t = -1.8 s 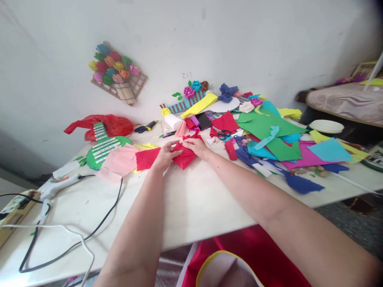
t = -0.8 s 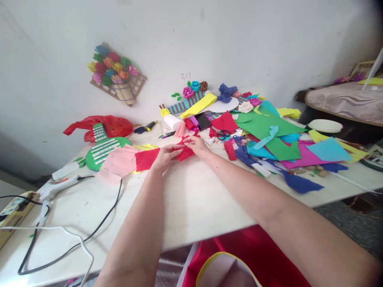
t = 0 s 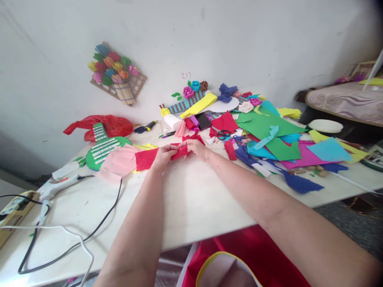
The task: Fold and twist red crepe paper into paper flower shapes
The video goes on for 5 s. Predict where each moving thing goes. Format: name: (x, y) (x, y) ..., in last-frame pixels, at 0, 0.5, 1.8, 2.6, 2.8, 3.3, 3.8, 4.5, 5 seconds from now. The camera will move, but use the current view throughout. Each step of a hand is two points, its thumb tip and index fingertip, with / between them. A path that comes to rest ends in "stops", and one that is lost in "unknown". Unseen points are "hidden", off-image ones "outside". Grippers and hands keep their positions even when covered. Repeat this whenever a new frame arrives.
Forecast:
left hand: (179, 151)/(178, 149) (174, 150)/(178, 148) (182, 157)/(177, 155) (179, 156)/(173, 158) (179, 158)/(173, 158) (180, 159)/(173, 157) (180, 159)/(172, 159) (180, 153)/(172, 146) (174, 144)/(175, 146)
right hand: (187, 150)/(179, 146) (184, 151)/(177, 147) (182, 152)/(181, 154) (183, 153)/(183, 154) (182, 154)/(183, 155) (181, 155)/(182, 150) (181, 156)/(184, 153) (182, 150)/(181, 140) (181, 147)/(182, 134)

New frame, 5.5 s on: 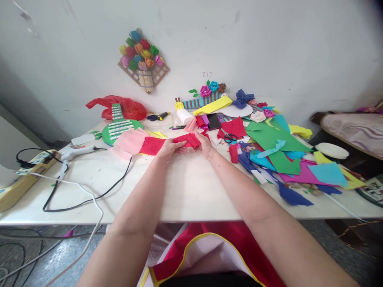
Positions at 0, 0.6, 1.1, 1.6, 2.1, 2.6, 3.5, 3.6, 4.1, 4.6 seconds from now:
left hand: (187, 142)/(187, 143) (186, 142)/(185, 142) (189, 144)/(188, 145) (180, 141)/(181, 140) (179, 144)/(178, 139) (185, 146)/(181, 144) (187, 144)/(183, 142) (188, 146)/(184, 145) stops
right hand: (195, 132)/(190, 137) (189, 141)/(192, 143) (188, 144)/(190, 143) (189, 142)/(191, 140) (190, 141)/(192, 141) (190, 141)/(193, 141) (188, 144)/(189, 144) (187, 144)/(189, 145) (197, 132)/(191, 139) (190, 140)/(193, 142)

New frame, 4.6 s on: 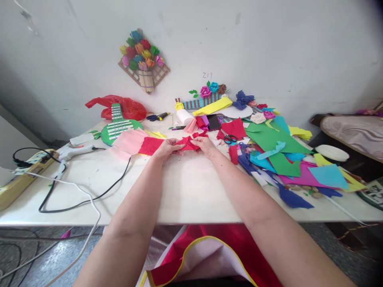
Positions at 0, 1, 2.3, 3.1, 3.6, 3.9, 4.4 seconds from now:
right hand: (190, 141)/(192, 143) (187, 145)/(189, 144) (190, 145)/(184, 143) (187, 144)/(185, 142) (192, 144)/(188, 141) stops

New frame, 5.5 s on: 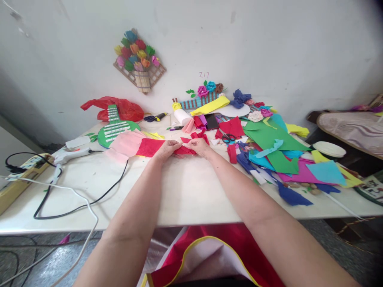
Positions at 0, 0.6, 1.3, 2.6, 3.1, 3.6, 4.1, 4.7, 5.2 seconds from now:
left hand: (185, 144)/(183, 148) (186, 145)/(182, 147) (186, 147)/(182, 146) (187, 147)/(184, 138) (187, 147)/(184, 138) (186, 147)/(184, 138) (187, 149)/(186, 139) stops

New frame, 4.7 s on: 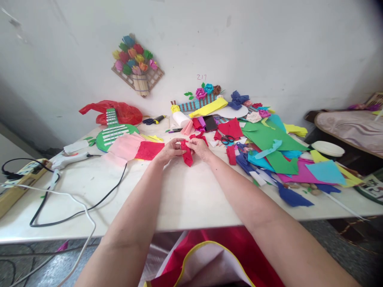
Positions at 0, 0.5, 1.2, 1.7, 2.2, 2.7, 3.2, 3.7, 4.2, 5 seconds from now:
red crepe paper piece: (187, 152) (187, 153) (186, 152) (186, 150) (184, 149) (184, 149) (183, 149) (183, 149) (181, 145) (185, 146)
left hand: (187, 152)/(185, 141) (188, 154)/(187, 143) (185, 150)/(182, 140) (185, 148)/(181, 139) (183, 147)/(180, 138) (183, 147)/(179, 139) (184, 149)/(180, 141) (184, 148)/(180, 140) (179, 143)/(174, 134) (183, 143)/(179, 137)
right hand: (185, 143)/(189, 147) (185, 142)/(190, 148) (183, 146)/(189, 150) (184, 145)/(190, 150) (183, 147)/(188, 150) (183, 149)/(186, 150) (182, 151)/(187, 152) (182, 150)/(187, 151) (186, 143)/(189, 146) (183, 145)/(187, 146)

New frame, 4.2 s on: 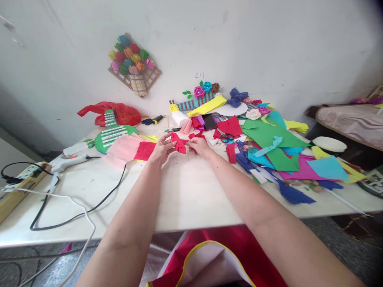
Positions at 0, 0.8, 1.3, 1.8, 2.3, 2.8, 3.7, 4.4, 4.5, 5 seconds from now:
left hand: (177, 142)/(173, 134) (181, 142)/(178, 137) (181, 141)/(179, 142) (180, 144)/(179, 143) (182, 146)/(180, 143) (178, 146)/(180, 142) (175, 146)/(177, 143) (177, 145)/(179, 141) (177, 145)/(179, 142) (182, 144)/(178, 151)

